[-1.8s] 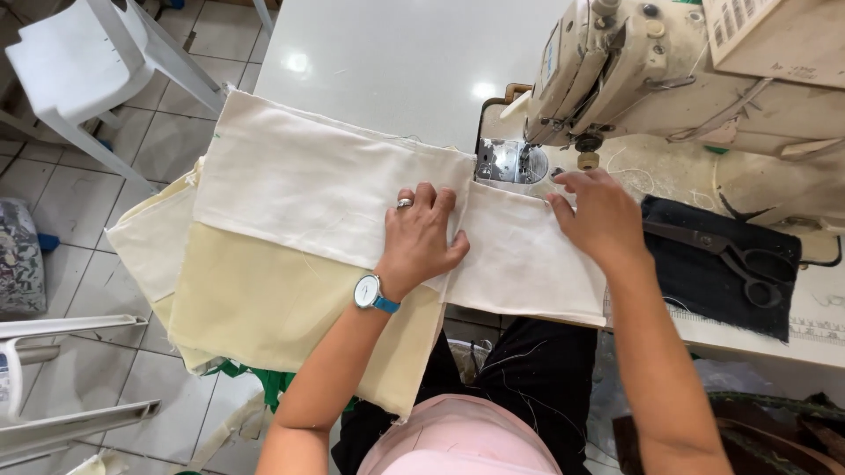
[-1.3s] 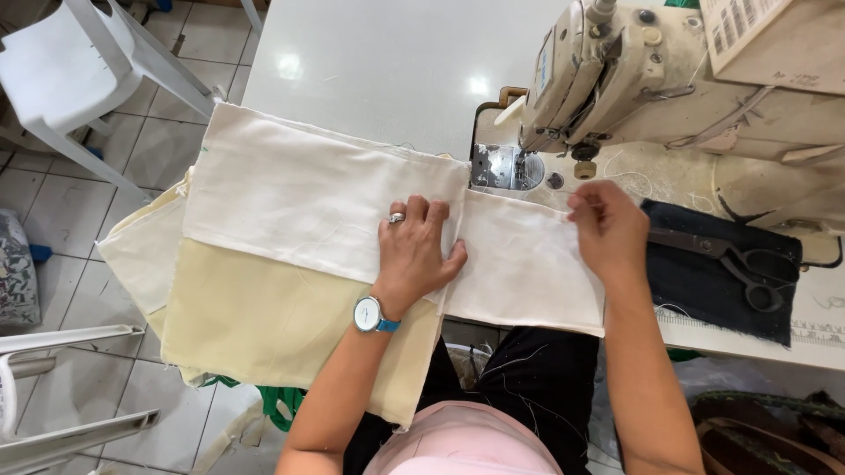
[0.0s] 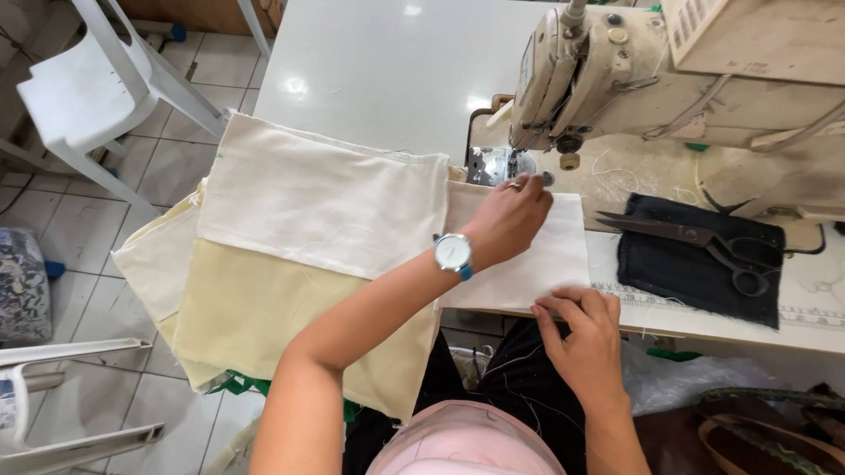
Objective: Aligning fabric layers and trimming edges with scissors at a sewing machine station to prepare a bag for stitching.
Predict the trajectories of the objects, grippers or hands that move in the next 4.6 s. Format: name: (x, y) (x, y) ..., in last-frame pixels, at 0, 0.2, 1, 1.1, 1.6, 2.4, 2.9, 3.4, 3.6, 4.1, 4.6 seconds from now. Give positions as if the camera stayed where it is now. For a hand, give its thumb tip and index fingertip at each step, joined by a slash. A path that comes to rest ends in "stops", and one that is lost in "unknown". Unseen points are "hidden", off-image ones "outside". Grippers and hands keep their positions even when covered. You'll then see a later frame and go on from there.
left hand: (530, 211)/(539, 205) (568, 212)/(565, 196) (459, 199)/(495, 209) (455, 210)/(489, 205) (449, 235)/(470, 208) (478, 233)/(487, 236) (516, 243)/(523, 246) (530, 248)/(532, 252) (530, 237)/(536, 238) (514, 237)/(515, 233) (405, 198)/(407, 197)
right hand: (536, 308)/(540, 301) (551, 308)/(555, 309) (588, 295)/(607, 284) (588, 297)/(605, 295) (577, 299)/(591, 281) (538, 338)/(535, 330) (530, 337)/(530, 335) (523, 329)/(522, 329) (532, 327)/(528, 327) (514, 346)/(509, 356) (441, 307)/(438, 313)

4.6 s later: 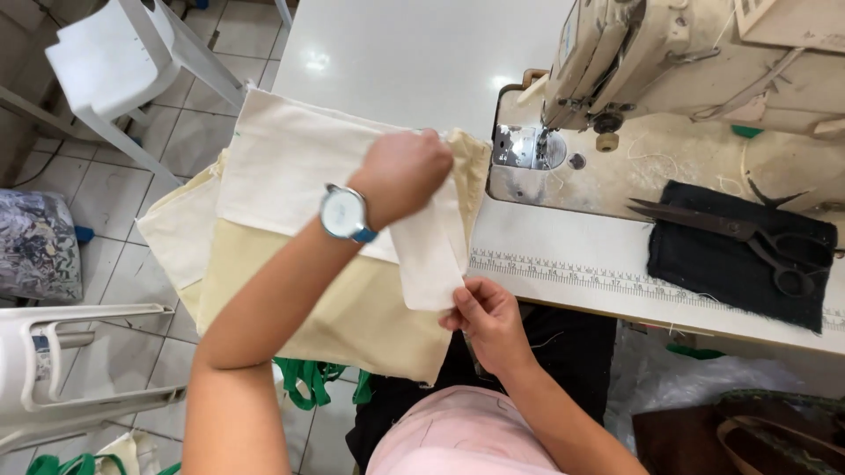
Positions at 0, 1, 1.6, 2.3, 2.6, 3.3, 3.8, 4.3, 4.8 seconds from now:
white and pale yellow fabric bag: (341, 237) (332, 249) (312, 256) (413, 376) (438, 370) (429, 388) (430, 384) (431, 386) (437, 378)
left hand: (425, 174)/(427, 173) (471, 200)/(482, 190) (424, 202)/(429, 205) (346, 347)/(342, 354) (400, 352)/(388, 345) (385, 367)/(403, 364) (371, 338)/(375, 324) (365, 341)/(383, 355) (369, 340)/(391, 332)
right hand: (457, 288)/(453, 294) (461, 304)/(458, 306) (435, 313)/(434, 319) (502, 342)/(502, 340) (544, 353)/(541, 349) (520, 371)/(521, 370) (519, 362)/(523, 360) (526, 354)/(528, 353) (526, 346)/(526, 344)

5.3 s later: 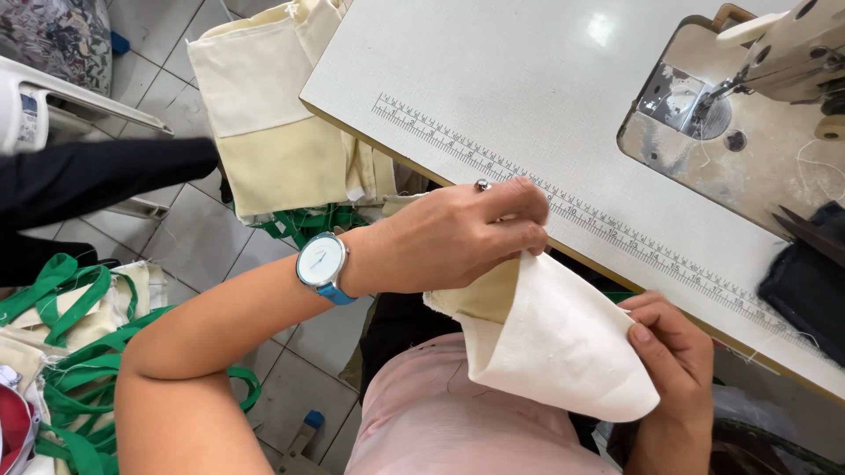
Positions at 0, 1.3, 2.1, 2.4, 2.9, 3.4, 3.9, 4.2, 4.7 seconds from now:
white and pale yellow fabric bag: (544, 323) (542, 329) (549, 323) (547, 323) (557, 319) (550, 321) (542, 313) (536, 305) (488, 296)
left hand: (529, 244)/(536, 241) (517, 285)/(508, 272) (506, 271)/(527, 283) (512, 274)/(529, 285) (509, 263)/(527, 277) (515, 250)/(523, 271) (525, 264)/(502, 271) (503, 277)/(482, 271) (378, 234)/(388, 227)
right hand: (637, 327)/(623, 336) (628, 332)/(618, 341) (644, 347)/(640, 347) (623, 351)/(612, 343) (645, 367)/(634, 358) (614, 367)/(594, 357) (579, 358)/(585, 343) (577, 340)/(585, 330) (520, 306)/(527, 306)

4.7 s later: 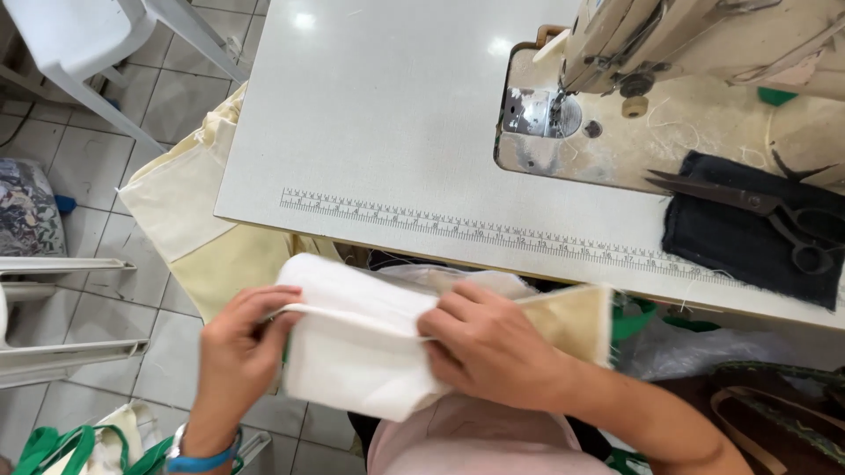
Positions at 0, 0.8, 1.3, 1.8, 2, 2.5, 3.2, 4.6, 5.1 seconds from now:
white and pale yellow fabric bag: (403, 336) (346, 255) (358, 263) (361, 250) (368, 245) (384, 207) (386, 184) (395, 186) (393, 185)
left hand: (293, 313)/(300, 304) (486, 166)/(471, 171) (511, 169)/(503, 182) (500, 210)/(509, 179) (509, 212)/(517, 173) (532, 174)/(546, 135) (540, 158)/(545, 128) (540, 148)/(534, 132) (538, 147)/(534, 129)
right hand: (426, 337)/(432, 335) (457, 289)/(457, 281) (483, 286)/(483, 288) (494, 287)/(484, 285) (545, 244)/(534, 230) (571, 164)/(547, 141) (579, 145)/(553, 122) outside unknown

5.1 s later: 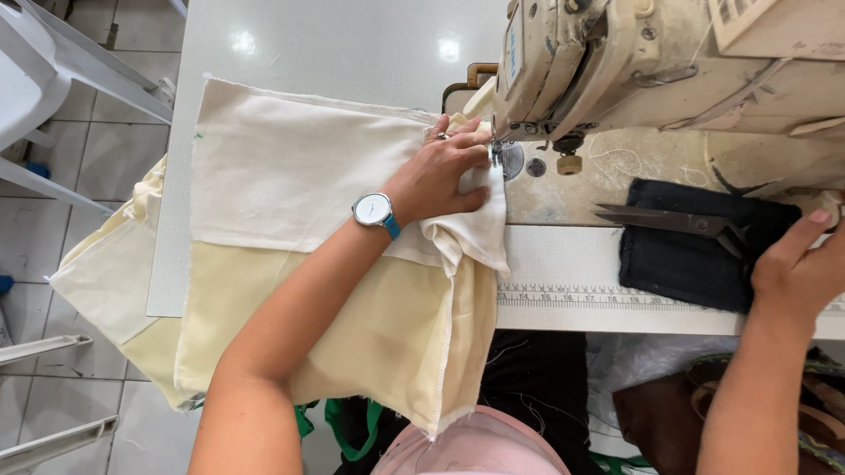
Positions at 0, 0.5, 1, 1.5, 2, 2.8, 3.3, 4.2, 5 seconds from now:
left hand: (487, 193)/(480, 175) (505, 200)/(500, 187) (496, 328)/(485, 285) (480, 317)/(483, 299) (476, 264)/(500, 260) (481, 256)/(486, 268) (463, 226)/(475, 243) (484, 270)/(485, 275) (492, 266)/(491, 271)

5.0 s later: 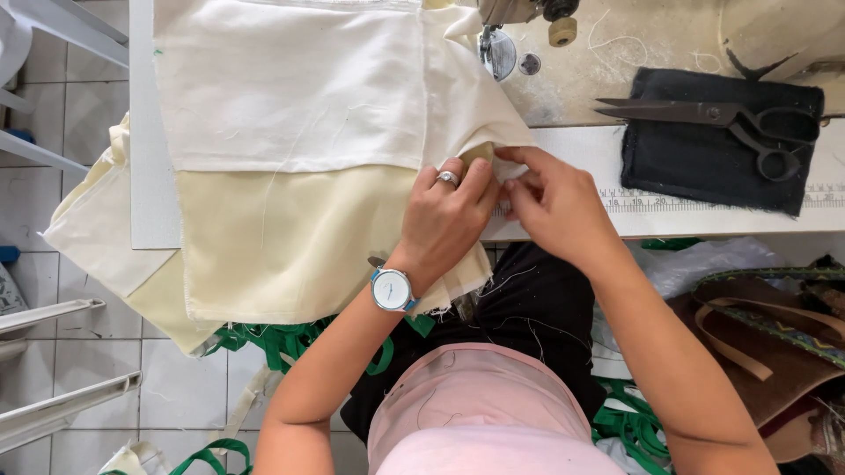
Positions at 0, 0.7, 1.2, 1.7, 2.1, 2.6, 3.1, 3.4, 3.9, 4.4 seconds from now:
left hand: (483, 177)/(482, 185) (484, 177)/(485, 185) (464, 156)/(474, 155) (486, 214)/(484, 195) (486, 228)/(484, 195) (492, 241)/(490, 184) (485, 244)/(485, 204) (496, 251)/(486, 218) (496, 171)/(503, 117) (478, 151)/(476, 117)
right hand: (514, 183)/(501, 156) (519, 194)/(507, 187) (520, 197)/(499, 188) (527, 208)/(496, 189) (532, 212)/(500, 192) (528, 197)/(513, 181) (496, 205)/(468, 176) (494, 204)/(467, 181) (497, 208)/(472, 192) (495, 197)/(468, 179)

